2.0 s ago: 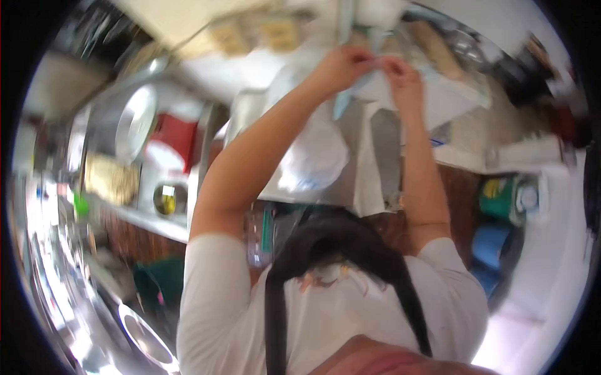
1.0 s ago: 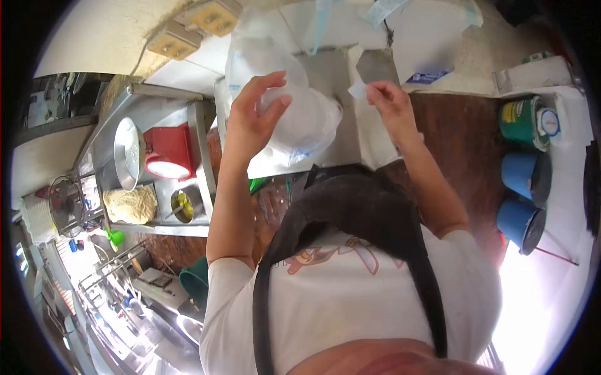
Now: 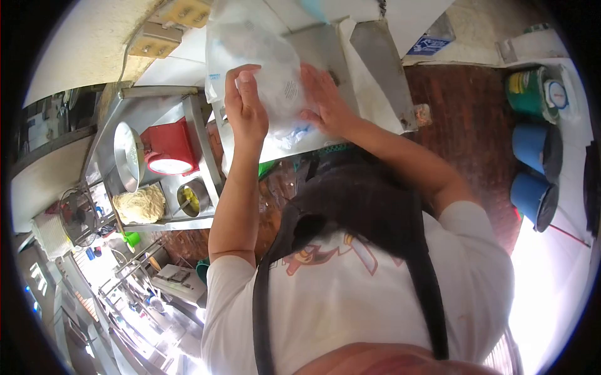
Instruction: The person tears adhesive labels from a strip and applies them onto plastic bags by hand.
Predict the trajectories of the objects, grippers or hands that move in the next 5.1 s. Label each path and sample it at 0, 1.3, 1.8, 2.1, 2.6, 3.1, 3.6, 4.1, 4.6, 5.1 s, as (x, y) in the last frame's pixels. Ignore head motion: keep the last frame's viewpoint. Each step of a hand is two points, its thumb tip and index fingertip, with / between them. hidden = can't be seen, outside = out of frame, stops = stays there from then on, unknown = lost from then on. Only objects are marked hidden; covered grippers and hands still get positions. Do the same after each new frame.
light blue label backing strip: (313, 9) (313, 9) (313, 9) (313, 9) (313, 9) (313, 9) (313, 9) (313, 9) (313, 9) outside
small white printed label: (290, 91) (183, 116) (237, 71) (251, 62) (264, 54) (261, 53) hidden hidden hidden hidden
translucent plastic bag: (284, 103) (172, 95) (205, 23) (207, 33) (244, 56) (249, 54) (247, 57) (239, 42) (366, 39) (365, 42)
left hand: (243, 71)/(257, 68) (39, 192)/(38, 123) (158, 67)/(167, 45) (190, 61)/(200, 44) (228, 66)/(237, 58) (244, 75)/(248, 68) (259, 76)/(257, 69) (246, 92)/(239, 83) (212, 79)/(197, 74) (228, 44)/(220, 29)
right hand: (296, 119)/(302, 73) outside (197, 2)/outside (239, 3)/(233, 1) (283, 35)/(280, 37) (284, 40)/(278, 14) (277, 58)/(278, 43) (237, 26)/(248, 9) (374, 20)/(384, 8) outside

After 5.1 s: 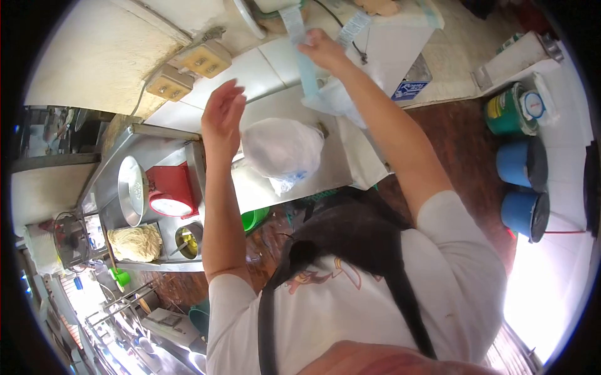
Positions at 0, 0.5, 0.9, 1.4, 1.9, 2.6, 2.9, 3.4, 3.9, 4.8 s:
light blue label backing strip: (302, 54) (289, 47) (285, 52) (286, 52) (254, 81) stops
small white printed label: hidden (291, 31) (305, 45) (326, 68) (349, 96) (282, 153) (282, 150) (282, 149) (238, 137) hidden
translucent plastic bag: (283, 151) (283, 151) (283, 151) (283, 151) (283, 151) (283, 151) (283, 151) (281, 152) (250, 137) (415, 120)
left hand: (242, 97)/(235, 83) (286, 46)/(285, 42) (289, 42)/(287, 37) (291, 41)/(289, 37) (253, 89)/(251, 77) (257, 144)/(259, 129) (260, 138)/(263, 126) (256, 141)/(250, 128) (193, 122)/(194, 121) (335, 121)/(355, 119)
right hand: (299, 48)/(305, 46) (295, 45)/(301, 33) (288, 36)/(294, 30) (297, 32)/(298, 30) (333, 91)/(337, 88) (304, 182)/(289, 174) (283, 162)/(279, 135) (309, 130)/(307, 127) (307, 127)/(303, 125) (403, 87)/(389, 79)

